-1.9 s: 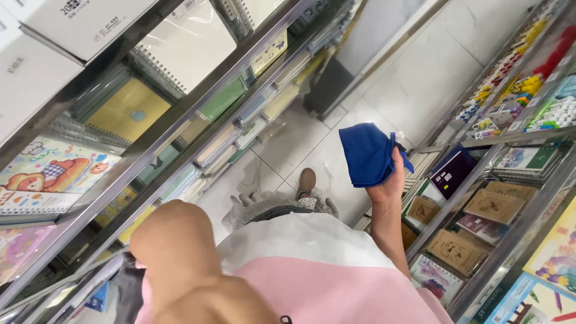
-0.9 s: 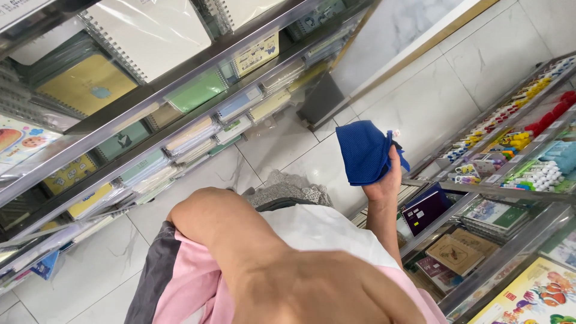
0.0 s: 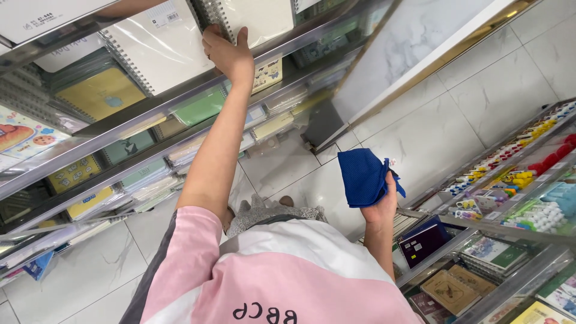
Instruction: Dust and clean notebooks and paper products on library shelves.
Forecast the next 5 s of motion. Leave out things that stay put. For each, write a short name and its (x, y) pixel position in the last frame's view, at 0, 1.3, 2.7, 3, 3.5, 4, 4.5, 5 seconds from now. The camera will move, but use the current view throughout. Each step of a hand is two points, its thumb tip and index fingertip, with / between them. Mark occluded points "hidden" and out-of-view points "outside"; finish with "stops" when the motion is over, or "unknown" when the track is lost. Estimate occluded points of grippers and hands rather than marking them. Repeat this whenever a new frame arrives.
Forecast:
blue cleaning cloth: (364, 177) (307, 162) (360, 113) (287, 128) (340, 164) (344, 174) (346, 178) (354, 188)
cream notebook with silver spiral: (256, 18) (327, 126) (337, 168) (332, 156) (282, 96) (243, 8) (248, 5) (248, 0)
left hand: (244, 29)/(216, 25) (293, 165)/(288, 142) (298, 173)/(304, 160) (297, 165)/(299, 156) (261, 121)/(258, 107) (228, 24)/(208, 13) (228, 19)/(206, 15) (227, 16)/(202, 10)
right hand: (390, 173)/(374, 164) (294, 169)/(300, 140) (388, 146)/(359, 131) (362, 151)/(341, 138) (367, 158)/(351, 147) (373, 169)/(359, 161) (373, 173)/(358, 166) (382, 187)/(369, 178)

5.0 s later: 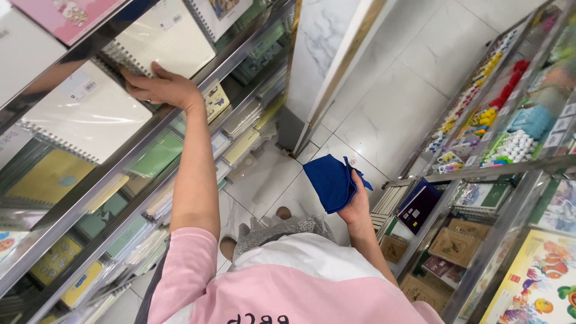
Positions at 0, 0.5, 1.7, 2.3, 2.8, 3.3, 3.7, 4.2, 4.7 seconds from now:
blue cleaning cloth: (329, 183) (346, 186) (397, 173) (425, 152) (445, 139) (499, 82) (507, 68) (498, 51) (510, 8)
cream notebook with silver spiral: (167, 43) (182, 54) (182, 54) (182, 54) hidden hidden hidden hidden hidden
left hand: (149, 65)/(122, 68) (186, 64)/(152, 54) (197, 80)/(176, 64) (377, 133)/(381, 128) (411, 103)/(413, 97) (454, 49)/(451, 43) (453, 27)/(448, 18) outside outside
right hand: (355, 172)/(340, 168) (371, 180)/(356, 175) (423, 176)/(410, 168) (450, 151)/(435, 144) (470, 136)/(456, 129) (526, 77)/(510, 71) (532, 61)/(516, 57) (522, 42)/(504, 42) outside

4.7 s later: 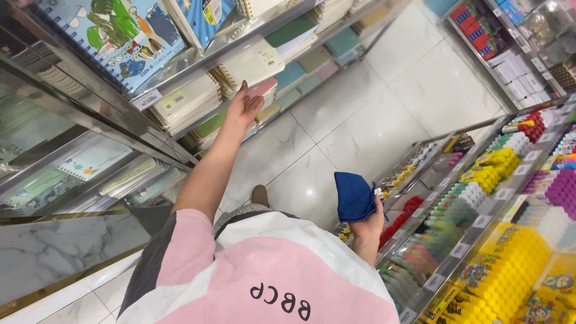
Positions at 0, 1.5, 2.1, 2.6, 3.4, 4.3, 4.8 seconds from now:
blue cleaning cloth: (355, 196) (286, 90) (328, 91) (329, 92) (330, 92) (331, 96) (323, 99)
cream notebook with gold spiral: (253, 64) (289, 107) (295, 69) (343, 70) (253, 66) (250, 61) (250, 61)
blue star-patterned notebook: (205, 16) (205, 16) (205, 16) (205, 16) (205, 16) (205, 16) (202, 3)
left hand: (245, 85)/(252, 96) (277, 129)/(278, 127) (289, 104)/(291, 104) (307, 99)/(313, 103) (244, 76)/(244, 74) (236, 79)/(241, 87) (205, 14)/(179, 14)
right hand: (376, 196)/(363, 188) (279, 111)/(281, 74) (328, 93)/(322, 82) (356, 66)/(339, 67) (343, 78)/(329, 79) (344, 82)/(327, 84) (334, 83)/(321, 86)

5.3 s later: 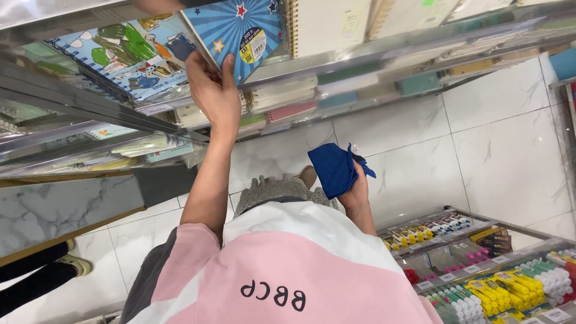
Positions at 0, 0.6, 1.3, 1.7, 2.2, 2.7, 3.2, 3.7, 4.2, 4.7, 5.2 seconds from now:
blue cleaning cloth: (335, 168) (330, 175) (285, 119) (270, 184) (315, 107) (310, 186) (319, 179) (323, 184) (317, 183) (322, 194) (347, 201)
blue star-patterned notebook: (239, 34) (215, 69) (277, 139) (251, 110) (317, 172) (275, 128) (227, 41) (238, 29) (236, 29) (229, 42) (229, 42)
left hand: (230, 57)/(206, 53) (191, 104)/(187, 92) (256, 164)/(253, 148) (222, 146)/(217, 132) (270, 175)/(279, 167) (232, 148)/(239, 144) (201, 75)/(200, 67) (222, 46)/(196, 37) (220, 44)/(175, 37) (263, 83)/(234, 73) (312, 71)/(286, 44)
right hand: (352, 158)/(337, 153) (350, 166)/(336, 160) (262, 137)/(277, 98) (266, 191)/(267, 164) (344, 153)/(321, 136) (321, 161)/(303, 149) (341, 174)/(325, 161) (347, 180)/(331, 167) (339, 178)/(322, 169) (345, 192)/(328, 179) (372, 202)/(356, 190)

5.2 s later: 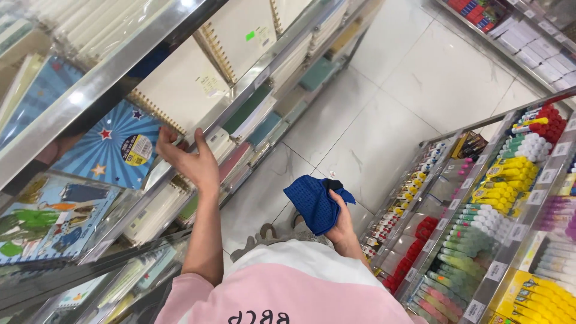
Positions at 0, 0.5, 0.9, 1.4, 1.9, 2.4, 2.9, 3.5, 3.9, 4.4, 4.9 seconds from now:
blue cleaning cloth: (315, 202) (354, 166) (380, 155) (390, 155) (404, 133) (422, 96) (421, 70) (447, 15) outside (453, 35) outside
white notebook with gold spiral: (292, 9) (292, 9) (292, 9) (292, 9) (292, 9) outside outside outside (443, 6) outside (450, 29)
left hand: (201, 130)/(164, 127) (258, 118)/(240, 110) (313, 111)/(310, 106) (330, 105)/(327, 101) outside outside outside outside (435, 5)/outside outside (425, 30)/(423, 31)
right hand: (333, 191)/(317, 189) (372, 155)/(355, 152) (399, 145)/(383, 143) (408, 145)/(392, 144) (422, 122)/(406, 121) (441, 84)/(424, 84) (439, 57)/(423, 59) (439, 20)/(442, 8) outside (447, 28)/(434, 27) outside

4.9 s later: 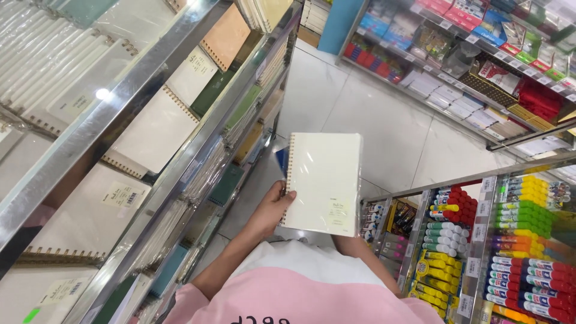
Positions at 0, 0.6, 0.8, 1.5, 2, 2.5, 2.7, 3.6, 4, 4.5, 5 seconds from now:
blue cleaning cloth: (282, 160) (311, 177) (308, 182) (304, 180) (320, 169) (338, 140) (341, 139) (324, 86) (308, 127) (351, 130) (278, 133)
white notebook with gold spiral: (324, 183) (226, 146) (170, 141) (162, 133) stops
peach spiral notebook: (225, 37) (225, 37) (225, 37) (225, 37) (225, 37) (229, 37) (228, 37) (316, 123) (294, 97) (316, 124) (324, 128)
left hand: (295, 193)/(297, 188) (214, 177)/(207, 164) (162, 169)/(146, 159) (147, 154)/(118, 158) (229, 88)/(206, 75) (225, 51)/(214, 57) (220, 47)/(216, 53) (307, 122)/(302, 126) (286, 129)/(288, 127) (288, 138)/(290, 132) (300, 144)/(301, 148)
right hand: (358, 159)/(330, 151) (330, 164)/(310, 160) (328, 166)/(310, 163) (324, 164)/(307, 163) (341, 155)/(322, 153) (359, 125)/(341, 124) (360, 123)/(344, 122) (314, 104)/(312, 76) (303, 146)/(296, 113) (345, 117)/(324, 119) (335, 121)/(316, 119)

